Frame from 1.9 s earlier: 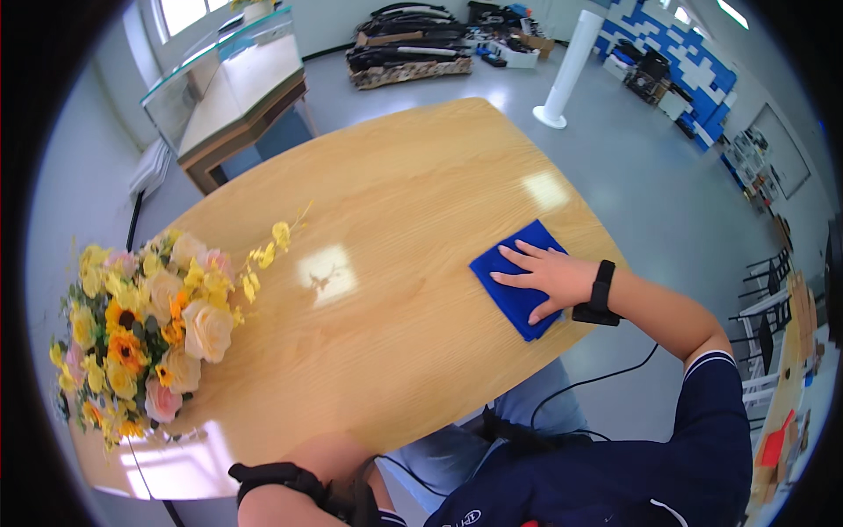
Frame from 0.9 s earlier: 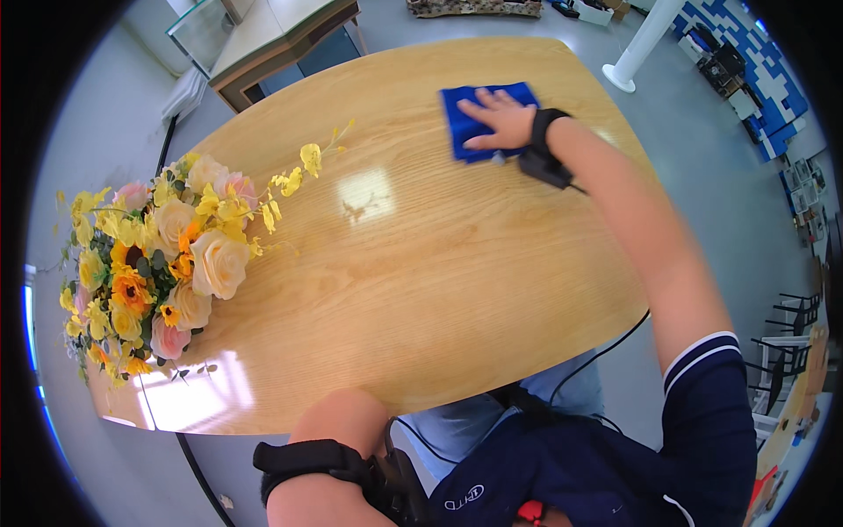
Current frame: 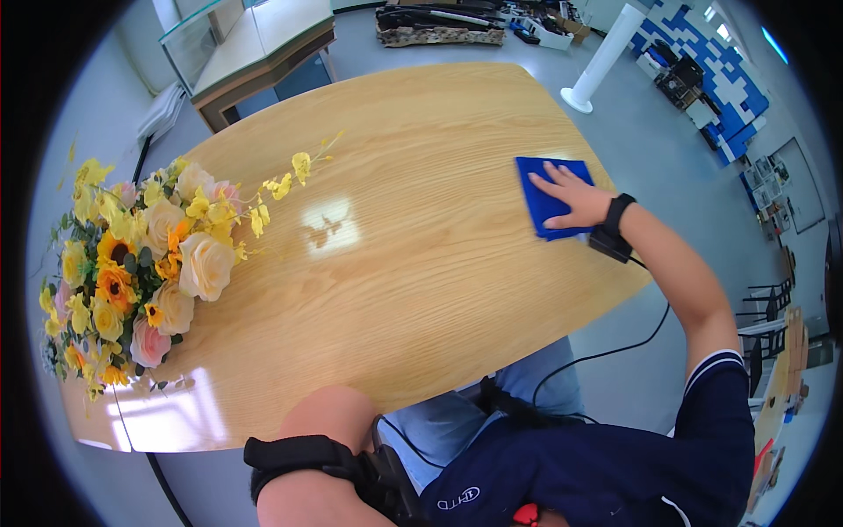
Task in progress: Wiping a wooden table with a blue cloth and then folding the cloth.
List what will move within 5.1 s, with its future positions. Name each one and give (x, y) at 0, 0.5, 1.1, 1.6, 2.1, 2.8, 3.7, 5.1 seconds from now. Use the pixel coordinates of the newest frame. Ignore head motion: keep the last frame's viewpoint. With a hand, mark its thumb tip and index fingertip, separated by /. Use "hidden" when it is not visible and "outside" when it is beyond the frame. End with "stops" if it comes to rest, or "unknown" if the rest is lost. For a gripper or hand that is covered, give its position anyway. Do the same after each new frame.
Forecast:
blue cloth: (557, 198) (334, 267) (473, 134) (564, 160) (505, 189) (379, 258) (535, 136) (443, 252)
right hand: (546, 230)/(529, 176) (345, 329)/(297, 279) (446, 158)/(445, 118) (547, 183)/(544, 141) unknown

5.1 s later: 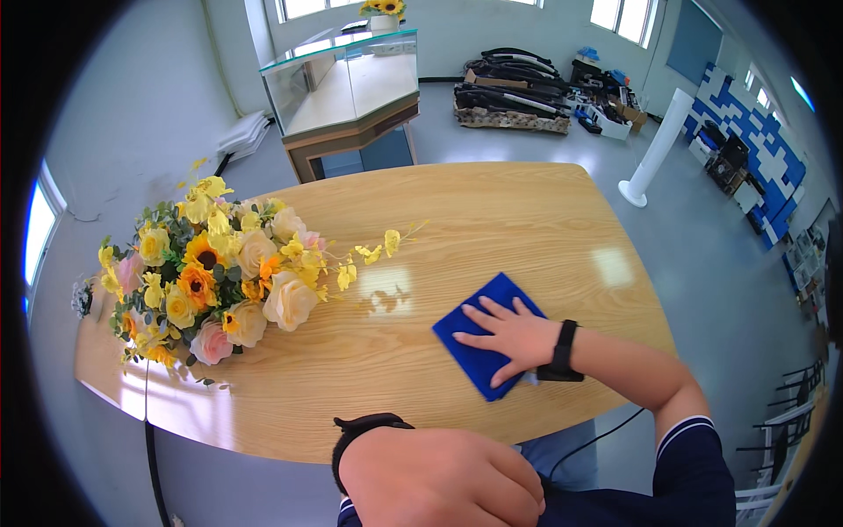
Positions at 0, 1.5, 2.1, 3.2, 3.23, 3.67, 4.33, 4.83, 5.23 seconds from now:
blue cloth: (495, 335) (620, 291) (491, 346) (615, 263) (617, 269) (583, 356) (455, 317) (527, 272) (525, 272)
left hand: outside outside outside outside outside outside outside (495, 329)/(482, 311) (540, 321)/(538, 311)
right hand: (498, 387)/(460, 336) (606, 321)/(601, 273) (496, 392)/(459, 354) (594, 283)/(600, 244) (598, 291)/(602, 250) (574, 408)/(557, 351) (453, 367)/(422, 310) (506, 299)/(507, 258) (504, 296)/(507, 260)

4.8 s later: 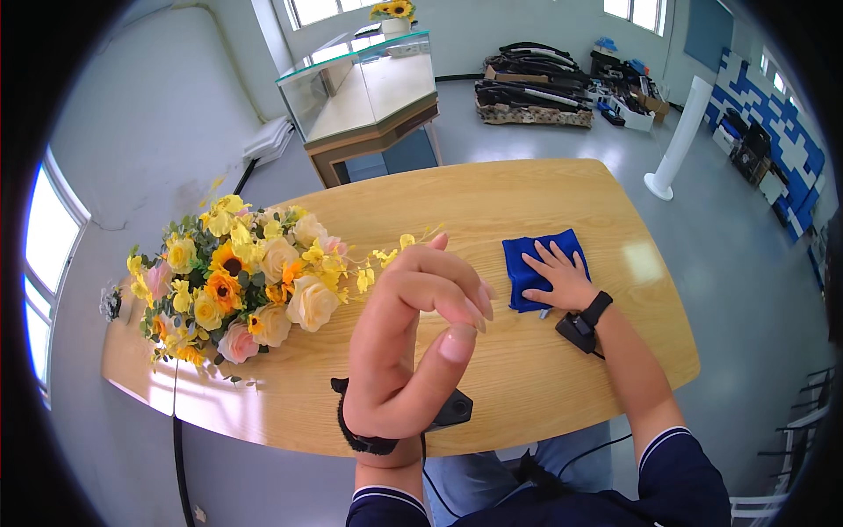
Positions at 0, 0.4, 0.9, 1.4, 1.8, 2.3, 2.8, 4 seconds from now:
blue cloth: (545, 271) (544, 271) (543, 271) (568, 263) stops
left hand: (475, 336)/(462, 319) (529, 327)/(526, 318) (538, 331)/(540, 329) (535, 314)/(548, 313) (535, 308)/(542, 303) (535, 306)/(545, 303) (524, 296)/(540, 289) (517, 294)/(532, 286)
right hand: (524, 298)/(526, 257) (522, 296)/(526, 259) (521, 296)/(525, 260) (544, 265)/(538, 248) (562, 308)/(543, 282) (561, 307)/(547, 286) (552, 295)/(568, 271) (554, 290)/(561, 264)

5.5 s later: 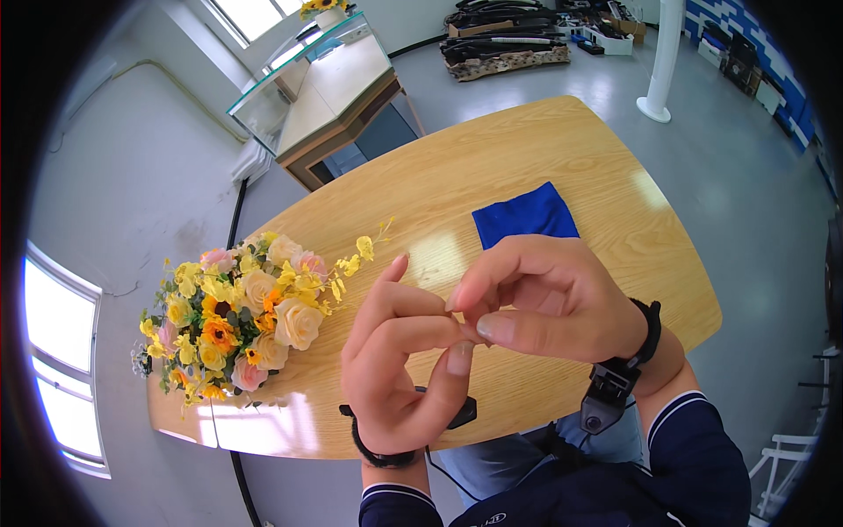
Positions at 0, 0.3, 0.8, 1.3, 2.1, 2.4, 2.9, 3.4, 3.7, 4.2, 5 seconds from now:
right hand: (491, 334)/(458, 301) (492, 345)/(458, 303) (496, 353)/(460, 309) (497, 349)/(460, 308) (493, 358)/(468, 317) (499, 328)/(462, 309) (491, 295)/(483, 280) (487, 296)/(475, 273) (490, 309)/(477, 273) (488, 283)/(481, 264) (483, 288)/(480, 274)

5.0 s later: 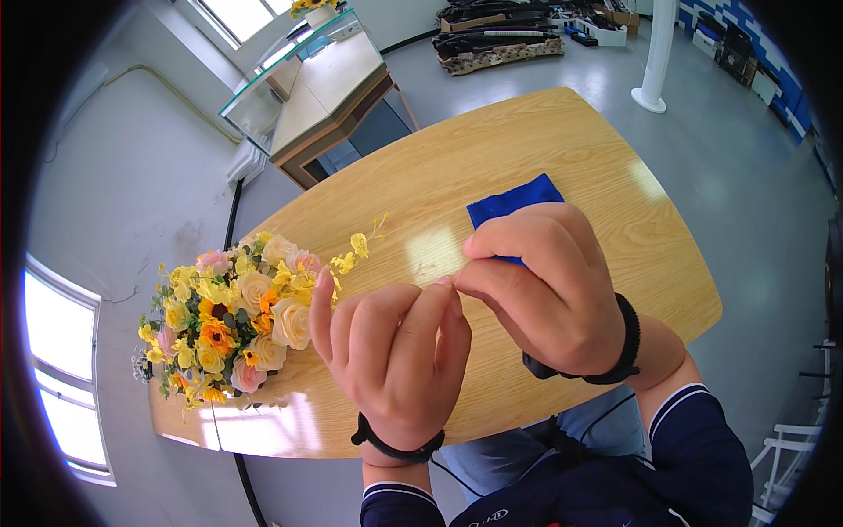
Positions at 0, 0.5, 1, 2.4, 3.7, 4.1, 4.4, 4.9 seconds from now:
left hand: (438, 298)/(444, 287) (441, 297)/(447, 286) (438, 296)/(444, 289) (466, 322)/(466, 318) (443, 351)/(422, 318) (372, 380)/(359, 327) (331, 397)/(350, 374) outside
right hand: (478, 283)/(474, 269) (477, 281)/(476, 269) (487, 290)/(464, 267) (492, 325)/(466, 312) (525, 267)/(512, 254) (553, 178)/(545, 239) (543, 176)/(535, 253) (471, 256)/(478, 231)

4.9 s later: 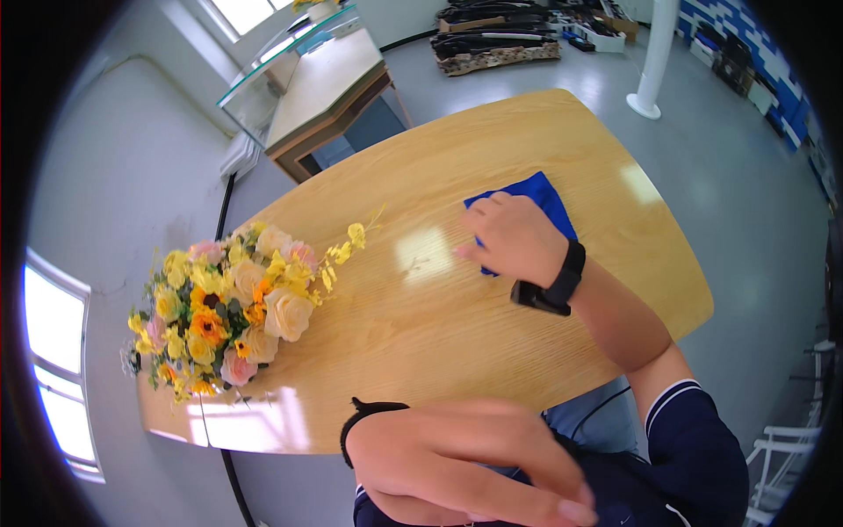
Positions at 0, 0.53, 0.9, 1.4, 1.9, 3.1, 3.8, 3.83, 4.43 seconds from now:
blue cloth: (522, 221) (551, 211) (627, 193) (585, 206) (398, 329) (586, 261) (424, 278) (433, 265) (614, 174)
left hand: (510, 519)/(561, 519) outside outside outside outside outside outside outside outside
right hand: (468, 249)/(476, 225) (527, 233)/(528, 199) (600, 210)/(606, 179) (563, 237)/(554, 195) (419, 379)/(378, 349) (576, 308)/(556, 256) (414, 330)/(394, 292) (420, 314)/(403, 274) (582, 181)/(593, 156)

